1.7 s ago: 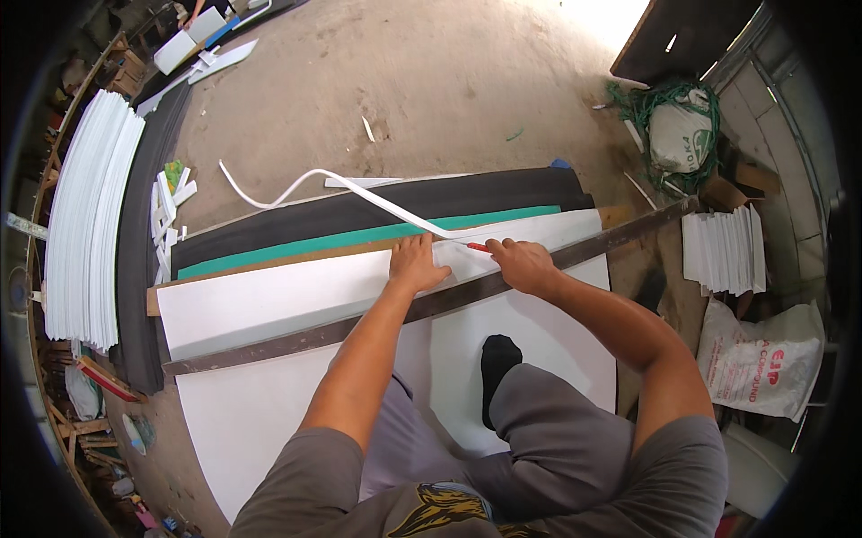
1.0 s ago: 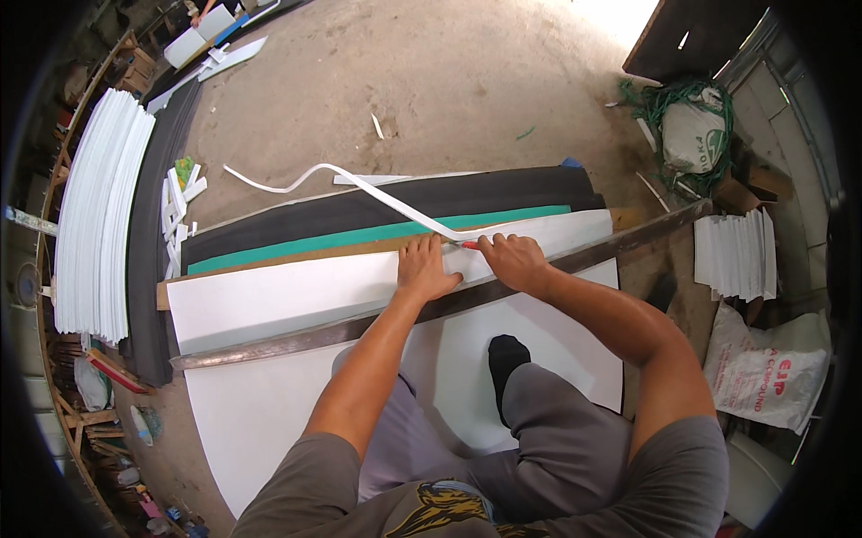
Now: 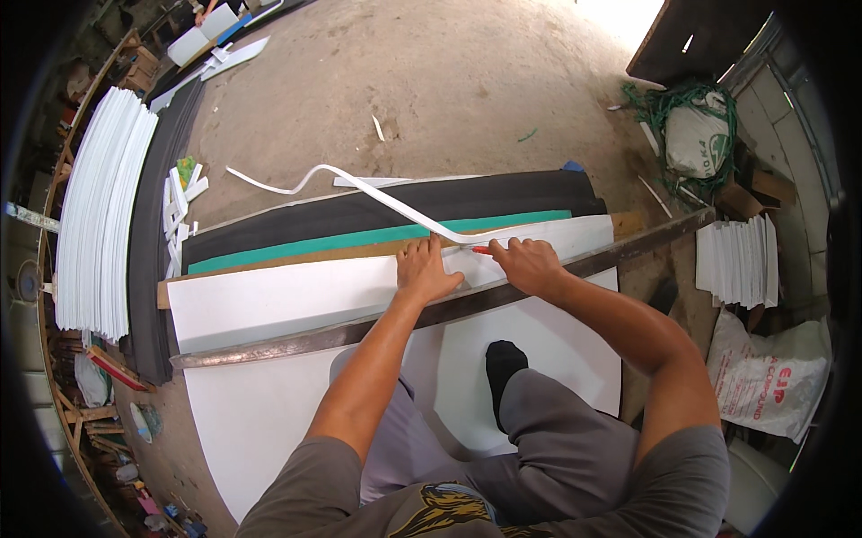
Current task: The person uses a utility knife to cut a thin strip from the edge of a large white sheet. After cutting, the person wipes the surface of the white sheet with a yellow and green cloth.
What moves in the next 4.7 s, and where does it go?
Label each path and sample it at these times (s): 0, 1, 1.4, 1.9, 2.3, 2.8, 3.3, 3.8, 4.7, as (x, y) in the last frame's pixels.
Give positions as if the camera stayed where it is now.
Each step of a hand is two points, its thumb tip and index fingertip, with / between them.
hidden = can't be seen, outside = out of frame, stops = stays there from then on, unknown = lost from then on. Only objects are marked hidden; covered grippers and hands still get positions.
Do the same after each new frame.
red utility knife: (482, 250) (532, 244) (517, 248) (509, 244) (557, 240) (530, 245) (530, 240) (573, 235) (560, 235)
left hand: (456, 277)/(430, 234) (477, 275)/(460, 240) (485, 282)/(469, 235) (485, 285)/(471, 235) (490, 279)/(473, 237) (500, 277)/(483, 235) (500, 279)/(486, 232) (506, 273)/(492, 233) (525, 277)/(514, 232)
right hand: (510, 260)/(505, 249) (553, 256)/(550, 247) (543, 261)/(540, 251) (536, 252)/(537, 248) (574, 250)/(576, 245) (550, 256)/(551, 250) (556, 246)/(557, 245) (592, 244)/(590, 240) (586, 241)/(585, 239)

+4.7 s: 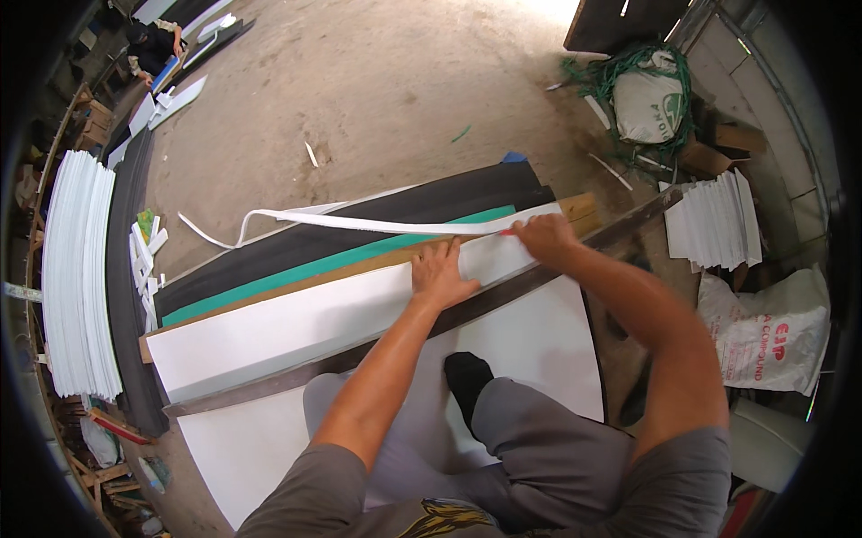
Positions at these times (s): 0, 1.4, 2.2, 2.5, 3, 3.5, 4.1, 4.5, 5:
red utility knife: (508, 233) (555, 223) (546, 226) (551, 224) (568, 223) (559, 223) (580, 218) (573, 222) (563, 221)
long thin white strip: (353, 223) (353, 223) (353, 223) (353, 223) (353, 223) (353, 223) (353, 223) (353, 223) (411, 194)
left hand: (476, 283)/(458, 238) (503, 276)/(487, 229) (513, 270)/(498, 227) (514, 272)/(500, 227) (529, 266)/(511, 228) (532, 267)/(511, 229) (538, 256)/(520, 231) (531, 222)/(516, 219) (521, 219)/(504, 206)
right hand: (536, 235)/(536, 233) (575, 226)/(576, 224) (548, 231)/(564, 232) (550, 225)/(567, 230) (568, 225)/(583, 230) (558, 224)/(574, 229) (586, 220)/(597, 226) (579, 224)/(589, 234) (567, 223)/(579, 233)

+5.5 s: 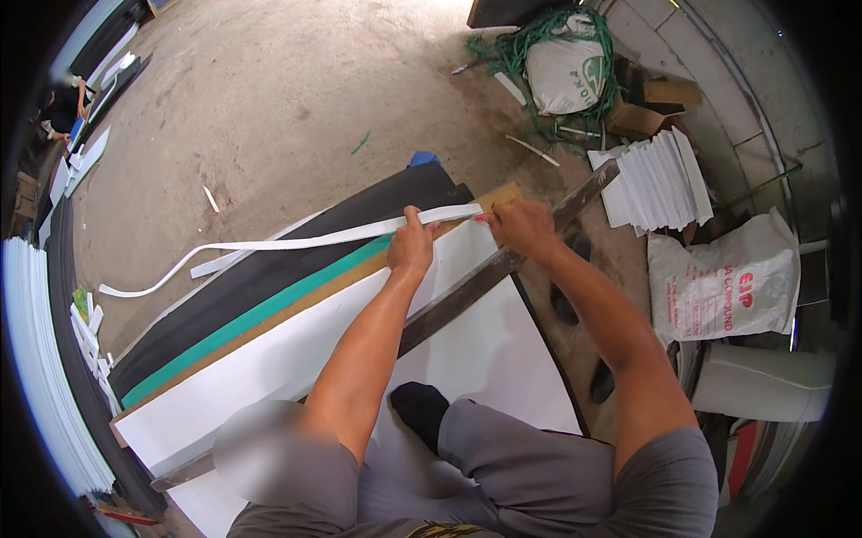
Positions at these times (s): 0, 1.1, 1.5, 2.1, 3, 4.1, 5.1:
red utility knife: (483, 218) (430, 327) (449, 348) stops
long thin white strip: (302, 243) (268, 332) (263, 365) (497, 510) (689, 432) (596, 394) (570, 340)
black slide sandal: (566, 293) (566, 293) (566, 293) (566, 293) (566, 293) (566, 293) (571, 274)
black slide sandal: (601, 381) (601, 381) (601, 381) (601, 381) (601, 381) (601, 381) (625, 314)
left hand: (437, 222)/(415, 216) (401, 309)/(378, 299) (417, 327)/(396, 313) (567, 326)/(557, 305) (601, 355)/(593, 337) (554, 373)/(557, 370) (557, 308)/(557, 282)
right hand: (482, 217)/(503, 223) (449, 335)/(454, 317) (444, 331)/(442, 320) (582, 339)/(594, 315) (669, 423)/(678, 417) (597, 406)/(610, 390) (591, 339)/(601, 316)

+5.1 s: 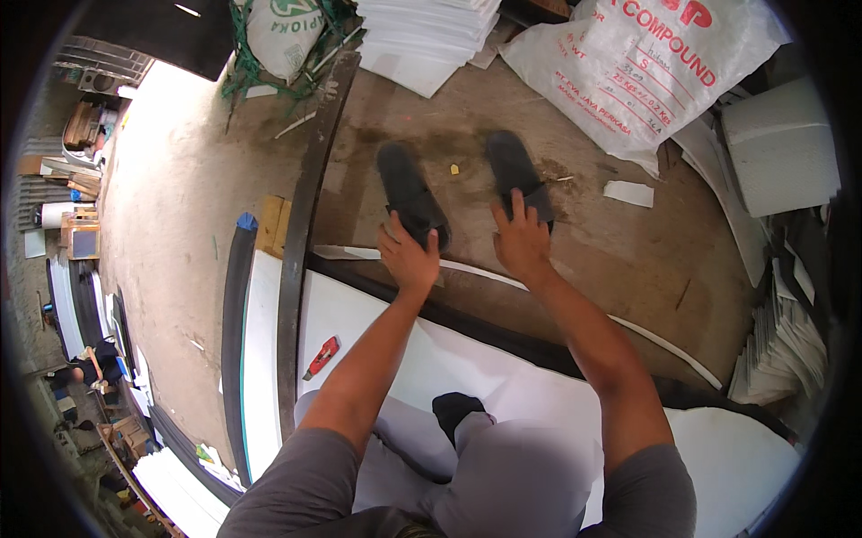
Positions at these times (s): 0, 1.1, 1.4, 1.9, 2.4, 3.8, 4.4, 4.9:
yellow and green cloth: (206, 455) (206, 455) (206, 455) (206, 455) (206, 455) (206, 455) (205, 453) (171, 480)
black slide sandal: (411, 195) (451, 192) stops
black slide sandal: (519, 182) (495, 197) stops
left hand: (436, 235)/(407, 214) (346, 423)/(366, 411) (252, 517)/(267, 508) outside outside (220, 481)/(224, 478) (222, 479)/(226, 476) (191, 496)/(194, 491)
right hand: (509, 236)/(500, 202) (358, 445)/(338, 420) (254, 536)/(239, 520) outside outside (219, 447)/(220, 443) (208, 457)/(207, 452) (167, 480)/(167, 476)

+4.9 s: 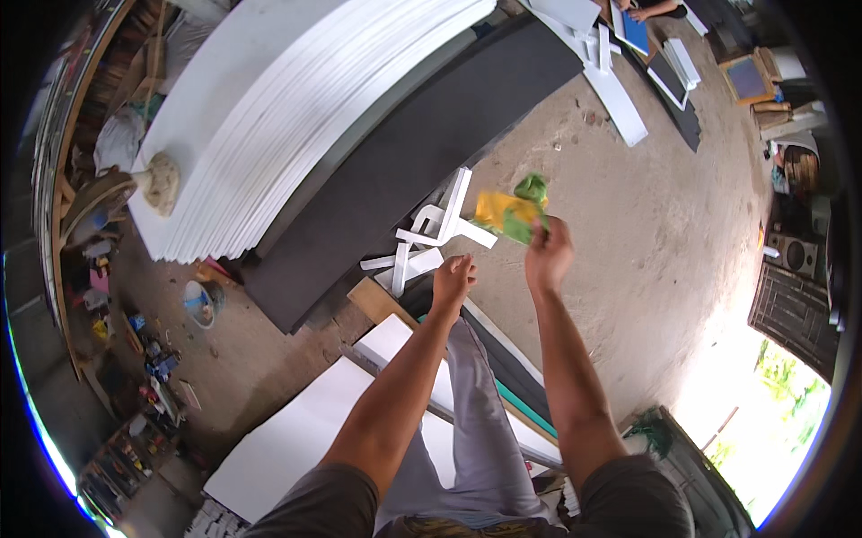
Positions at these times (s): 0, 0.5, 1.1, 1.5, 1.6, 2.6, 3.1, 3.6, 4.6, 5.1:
yellow and green cloth: (515, 211) (495, 252) (449, 291) (373, 318) (336, 359) (321, 504) (329, 506) (353, 479) (279, 448) (308, 449)
left hand: (465, 251)/(470, 256) (461, 270)/(467, 279) (381, 274)/(399, 269) (345, 317)/(372, 305) (316, 351)/(330, 336) (327, 508)/(325, 496) (348, 495)/(345, 489) (358, 476)/(361, 473) (351, 467)/(358, 474) (351, 467)/(357, 476)
right hand: (525, 221)/(530, 222) (525, 270)/(525, 265) (484, 259)/(478, 262) (372, 349)/(362, 309) (349, 364)/(321, 344) (322, 511)/(310, 509) (331, 503)/(333, 508) (354, 472)/(356, 478) (285, 446)/(280, 448) (309, 446)/(304, 450)

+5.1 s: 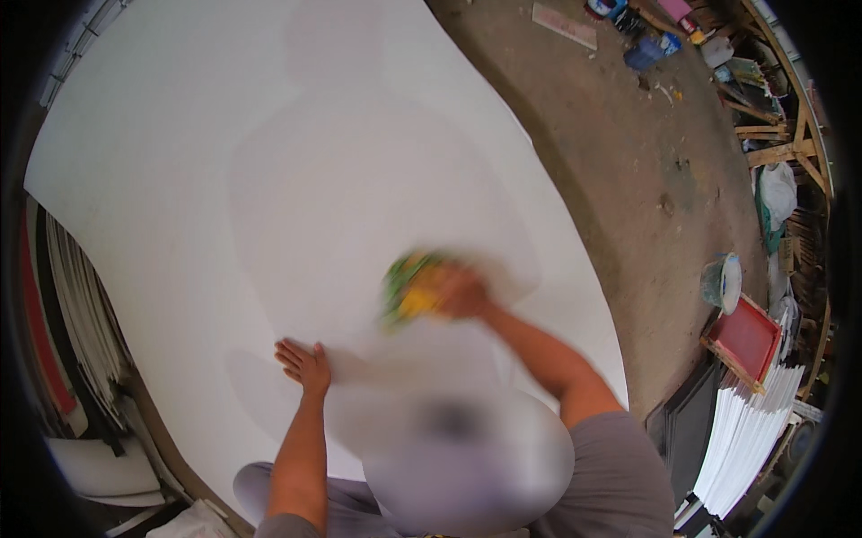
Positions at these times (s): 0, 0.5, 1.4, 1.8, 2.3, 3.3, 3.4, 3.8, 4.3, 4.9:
yellow and green cloth: (415, 286) (391, 333) (269, 339) (481, 129) (231, 244) (301, 133) (255, 226) (410, 92) (307, 173) (391, 114)
left hand: (317, 345)/(282, 341) (304, 343)/(282, 339) (283, 380)/(270, 389) (289, 373)/(278, 378) (241, 372)/(234, 378) (258, 373)/(248, 387) (244, 335)/(232, 341) (239, 232)/(219, 236) (238, 235)/(216, 242) (229, 239)/(208, 247)
right hand: (428, 298)/(416, 278) (409, 371)/(395, 351) (289, 336)/(279, 331) (477, 135)/(482, 111) (246, 249)/(242, 237) (296, 164)/(298, 139) (248, 263)/(239, 239) (429, 92)/(441, 89) (356, 185)/(368, 152) (408, 106)/(408, 102)

